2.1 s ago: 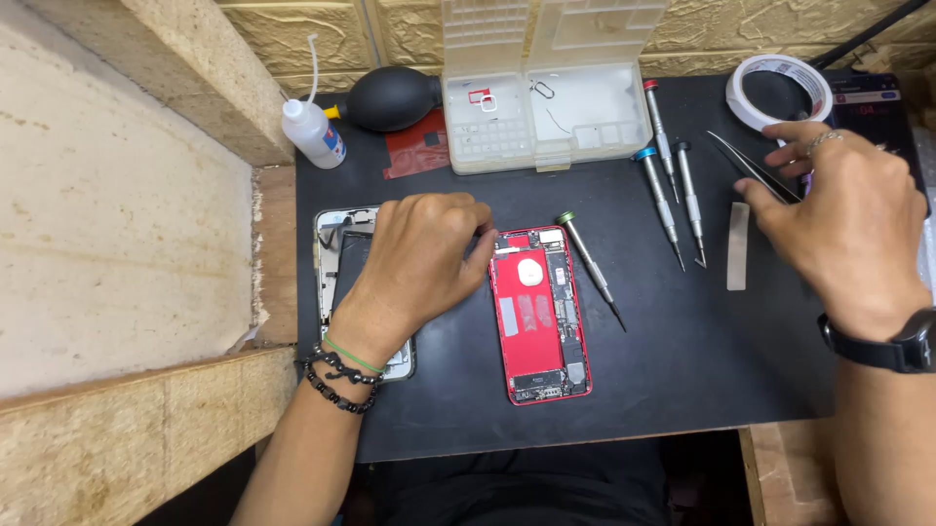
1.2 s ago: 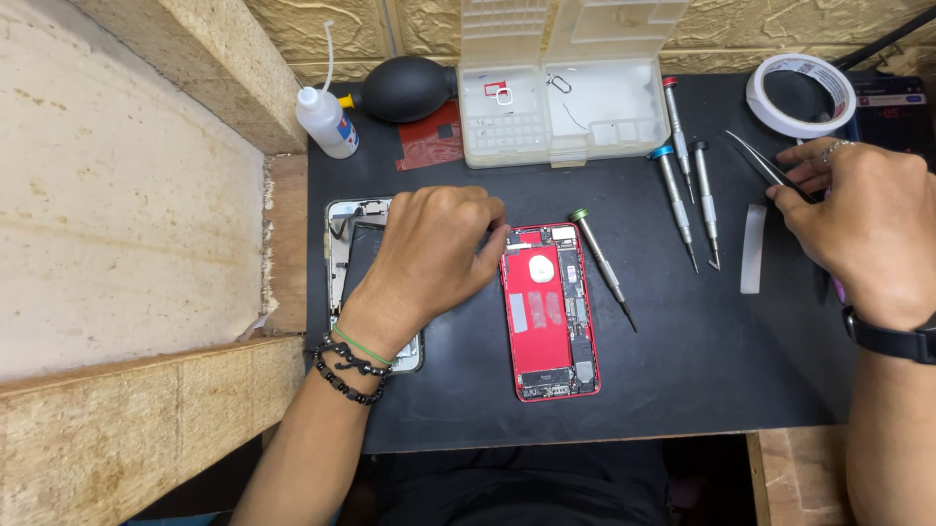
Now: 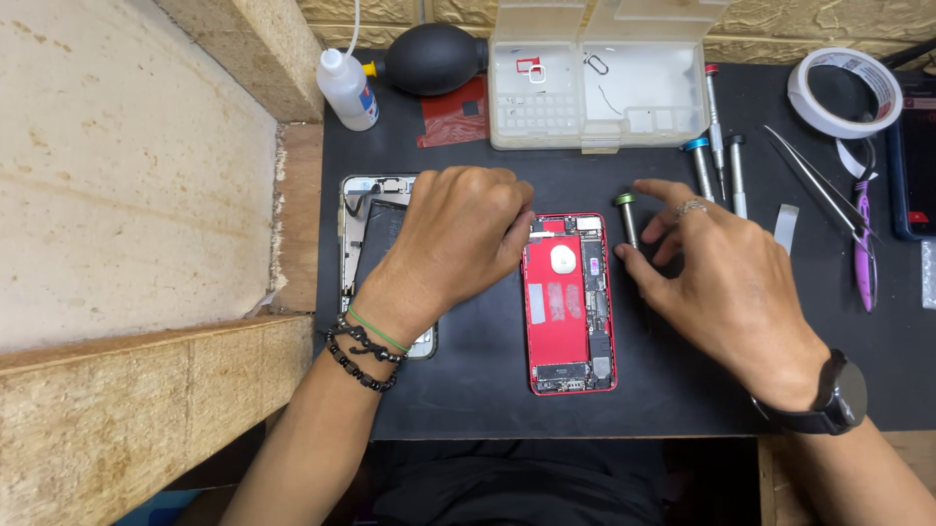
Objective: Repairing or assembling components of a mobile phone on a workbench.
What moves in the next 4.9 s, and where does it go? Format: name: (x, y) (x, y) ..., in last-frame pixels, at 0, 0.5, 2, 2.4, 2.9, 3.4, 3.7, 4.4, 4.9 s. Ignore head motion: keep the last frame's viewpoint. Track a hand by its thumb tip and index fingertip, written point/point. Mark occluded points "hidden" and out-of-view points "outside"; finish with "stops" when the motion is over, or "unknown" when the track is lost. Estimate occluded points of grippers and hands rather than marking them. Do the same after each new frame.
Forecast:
green-capped precision screwdriver: (633, 250) (649, 235) (633, 193) (632, 193) (618, 202) (624, 201) stops
right hand: (628, 255)/(632, 190) (646, 243)/(641, 174) (622, 196)/(691, 168) (620, 195)/(688, 170) (589, 214)/(668, 190) (597, 217)/(676, 187) (602, 211)/(683, 182) stops

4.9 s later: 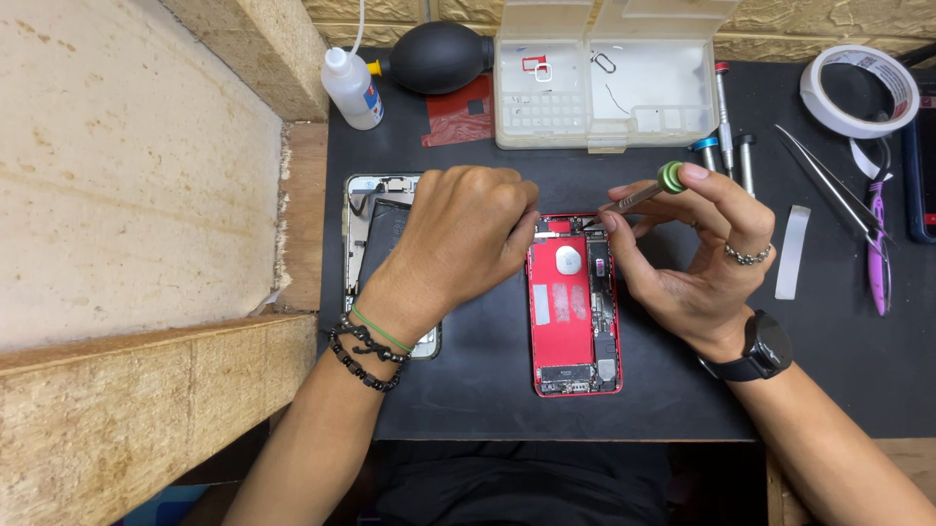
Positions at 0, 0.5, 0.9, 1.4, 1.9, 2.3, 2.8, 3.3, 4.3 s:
green-capped precision screwdriver: (635, 199) (625, 204) (621, 208) (624, 214) (627, 212) (624, 213) (626, 208) stops
right hand: (608, 210)/(691, 185) (602, 216)/(673, 189) (602, 224)/(667, 195) (597, 226)/(675, 205) (607, 224)/(680, 203) (616, 222)/(677, 205) (611, 217)/(679, 202) (605, 222)/(679, 204) (618, 219)/(686, 194)

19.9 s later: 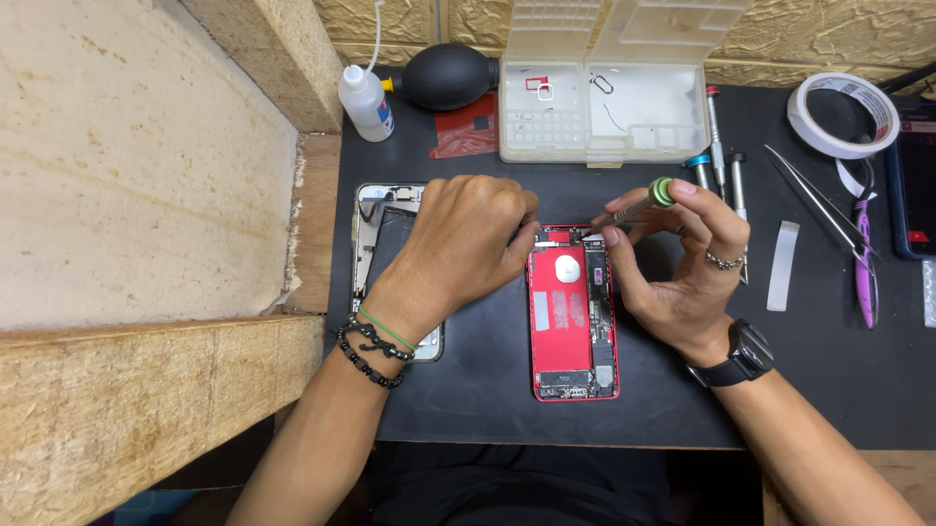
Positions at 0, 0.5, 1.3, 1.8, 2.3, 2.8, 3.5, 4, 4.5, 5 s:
green-capped precision screwdriver: (627, 212) (631, 211) (626, 216) (627, 214) (628, 214) (630, 211) (631, 220) (616, 248) (634, 231) (689, 192)
left hand: (523, 219)/(503, 233) (520, 218)/(501, 235) (521, 219)/(500, 235) (522, 219)/(503, 234) (522, 219)/(500, 233) (523, 220)/(502, 234) (548, 231)/(540, 234) (575, 261)/(576, 239) (585, 257)/(591, 242) (605, 243)/(609, 213)
right hand: (609, 226)/(678, 192) (613, 226)/(679, 190) (606, 229)/(674, 200) (607, 227)/(678, 198) (605, 228)/(680, 196) (606, 225)/(682, 192) (608, 229)/(670, 193) (595, 257)/(622, 259) (611, 241)/(673, 220) (650, 213)/(753, 157)

